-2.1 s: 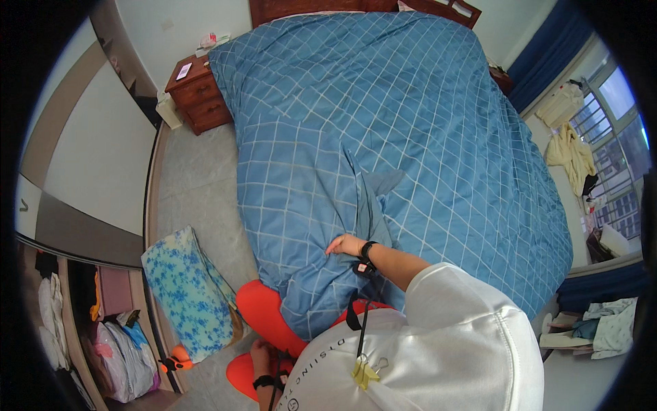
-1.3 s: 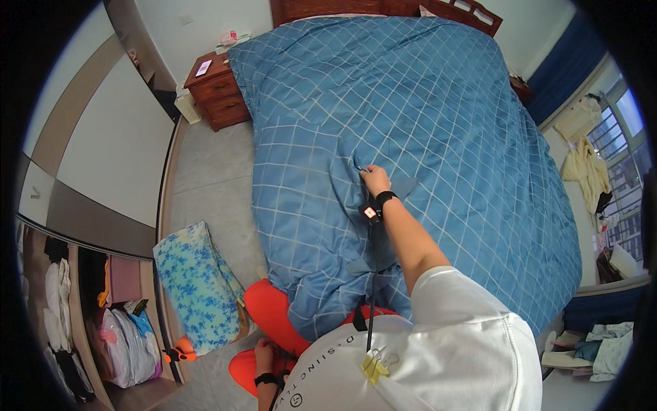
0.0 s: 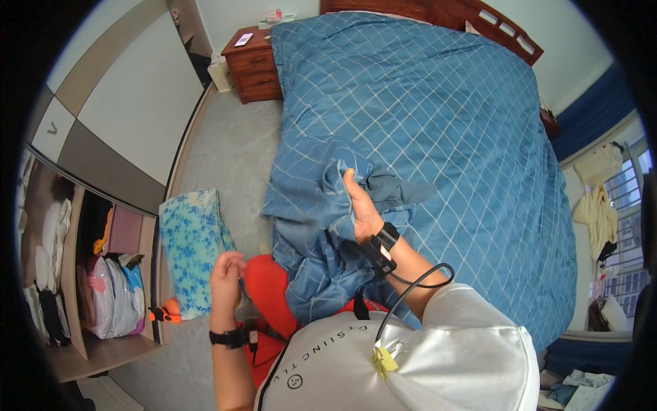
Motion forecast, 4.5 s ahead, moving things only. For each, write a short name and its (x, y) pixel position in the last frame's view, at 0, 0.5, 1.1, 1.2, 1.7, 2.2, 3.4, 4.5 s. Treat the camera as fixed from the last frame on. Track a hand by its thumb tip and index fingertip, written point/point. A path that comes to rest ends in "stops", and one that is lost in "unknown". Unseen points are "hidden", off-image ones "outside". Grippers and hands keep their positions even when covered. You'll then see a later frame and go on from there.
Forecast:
blue checked cloth: (331, 218) (321, 228) (310, 232) stops
left hand: (235, 264)/(240, 257) (286, 252)/(283, 242) (273, 257)/(276, 253) (275, 259)/(277, 253) (275, 261)/(277, 255) (278, 264)/(280, 256) (276, 266)/(281, 257) (279, 269)/(284, 262)
right hand: (349, 169)/(321, 175) (323, 180)/(297, 201) (299, 184)/(287, 197) (297, 186)/(286, 198) (295, 191)/(283, 202) (293, 194)/(283, 207) (294, 197)/(283, 211) (294, 202)/(282, 218)

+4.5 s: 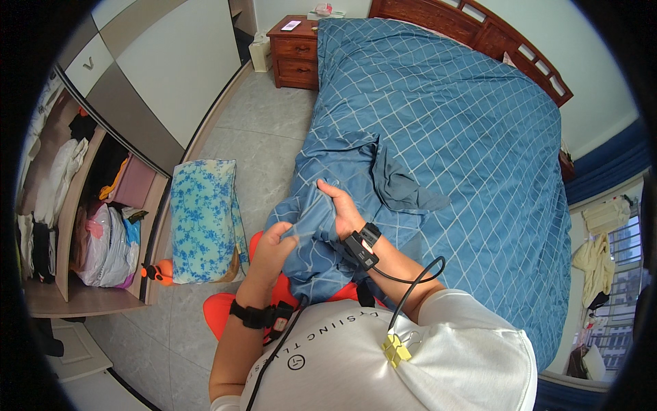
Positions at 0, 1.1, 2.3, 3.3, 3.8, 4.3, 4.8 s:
blue checked cloth: (328, 214) (327, 212) (325, 213) (346, 209) stops
left hand: (295, 239)/(301, 234) (296, 239)/(300, 230) (296, 243)/(301, 236) (295, 249)/(300, 243) (297, 242)/(300, 242) (319, 257)/(320, 259) (322, 251)/(324, 249)

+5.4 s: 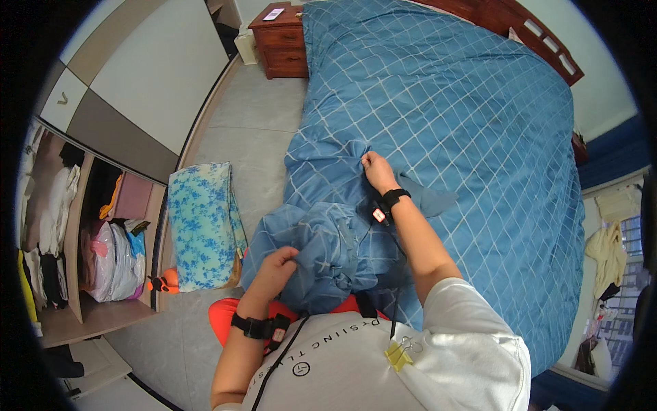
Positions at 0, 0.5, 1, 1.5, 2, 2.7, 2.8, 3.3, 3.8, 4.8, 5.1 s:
blue checked cloth: (328, 228) (327, 243) (315, 258) (300, 268) (297, 272) (299, 272) (300, 272) (297, 273) (296, 270) (300, 261) (300, 262)
left hand: (294, 265)/(300, 259) (309, 236)/(308, 225) (307, 239)/(299, 234) (290, 249)/(286, 240) (285, 252)/(280, 248) (288, 253)/(279, 254) (288, 253)/(278, 254) (283, 256)/(275, 255) (275, 252)/(276, 252) (281, 258)/(275, 247) (272, 257)/(271, 249)
right hand: (364, 160)/(366, 159) (344, 185)/(334, 183) (305, 212)/(298, 214) (283, 230)/(276, 234) (281, 231)/(271, 232) (284, 231)/(273, 231) (283, 232)/(272, 233) (281, 233)/(272, 235) (283, 234)/(273, 232) (292, 226)/(278, 221) (287, 231)/(277, 229)

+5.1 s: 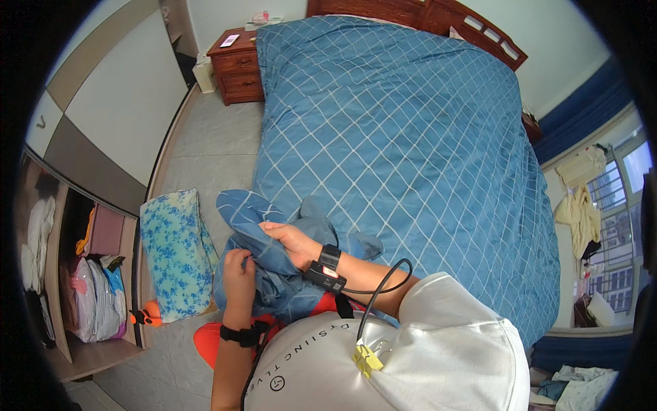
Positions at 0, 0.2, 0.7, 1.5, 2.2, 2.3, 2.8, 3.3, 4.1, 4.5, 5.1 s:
blue checked cloth: (277, 260) (279, 260) (285, 255) (295, 247) (287, 253) (286, 256) (283, 263) stops
left hand: (250, 261)/(248, 254) (245, 259)/(244, 254) (253, 259)/(252, 255) (274, 258)/(271, 250) (269, 258)/(267, 252) (272, 258)/(269, 251) (272, 262)/(276, 256) stops
right hand: (261, 230)/(252, 230) (263, 224)/(252, 224) (284, 209)/(276, 208) (313, 196)/(307, 197) (307, 188)/(304, 190) (303, 190)/(301, 192) (284, 197)/(282, 200) (280, 201)/(279, 204) (278, 204)/(275, 208) stops

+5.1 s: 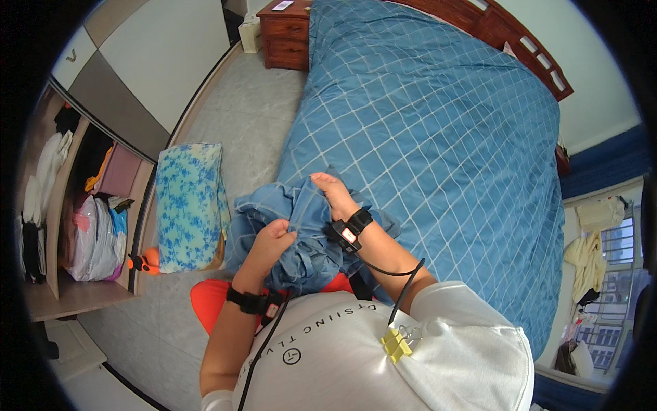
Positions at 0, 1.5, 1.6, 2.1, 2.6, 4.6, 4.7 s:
blue checked cloth: (304, 236) (317, 236) (317, 236) (320, 232) (319, 232) (230, 243) (228, 244)
left hand: (294, 234)/(297, 230) (285, 263)/(285, 230) (284, 260)/(284, 229) (283, 254)/(284, 225) (283, 253)/(284, 224) (210, 255)/(210, 230) (214, 259)/(212, 232)
right hand: (313, 176)/(309, 179) (345, 190)/(338, 182) (373, 182)/(369, 168) (372, 206)/(361, 194) (371, 205)/(362, 192) (241, 285)/(234, 256) (240, 281)/(235, 256)

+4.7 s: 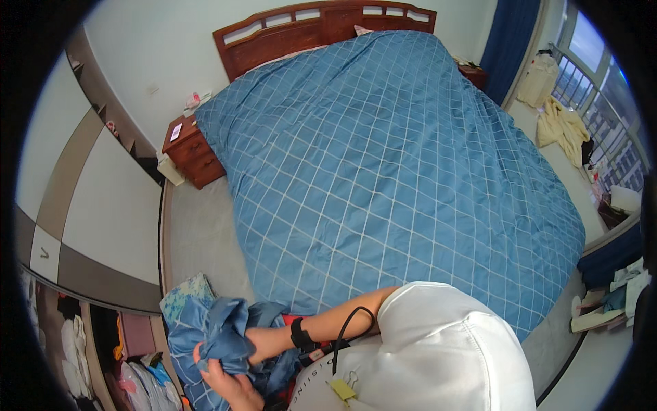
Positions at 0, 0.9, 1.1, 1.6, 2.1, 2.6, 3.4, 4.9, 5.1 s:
blue checked cloth: (224, 341) (259, 202) (263, 198) (242, 293) (258, 351) (256, 348) (247, 347) (188, 346) (188, 346)
left hand: (213, 354)/(205, 337) (231, 396)/(236, 393) (233, 394)/(240, 393) (260, 386)/(266, 385) (261, 386)/(257, 382) (251, 384)/(250, 380) stops
right hand: (253, 364)/(241, 349) (297, 172)/(281, 174) (293, 173)/(283, 174) (245, 275)/(237, 273) (256, 345)/(258, 345) (261, 335)/(264, 336) (251, 332)/(249, 334) (270, 341)/(255, 334) (268, 347)/(255, 337)

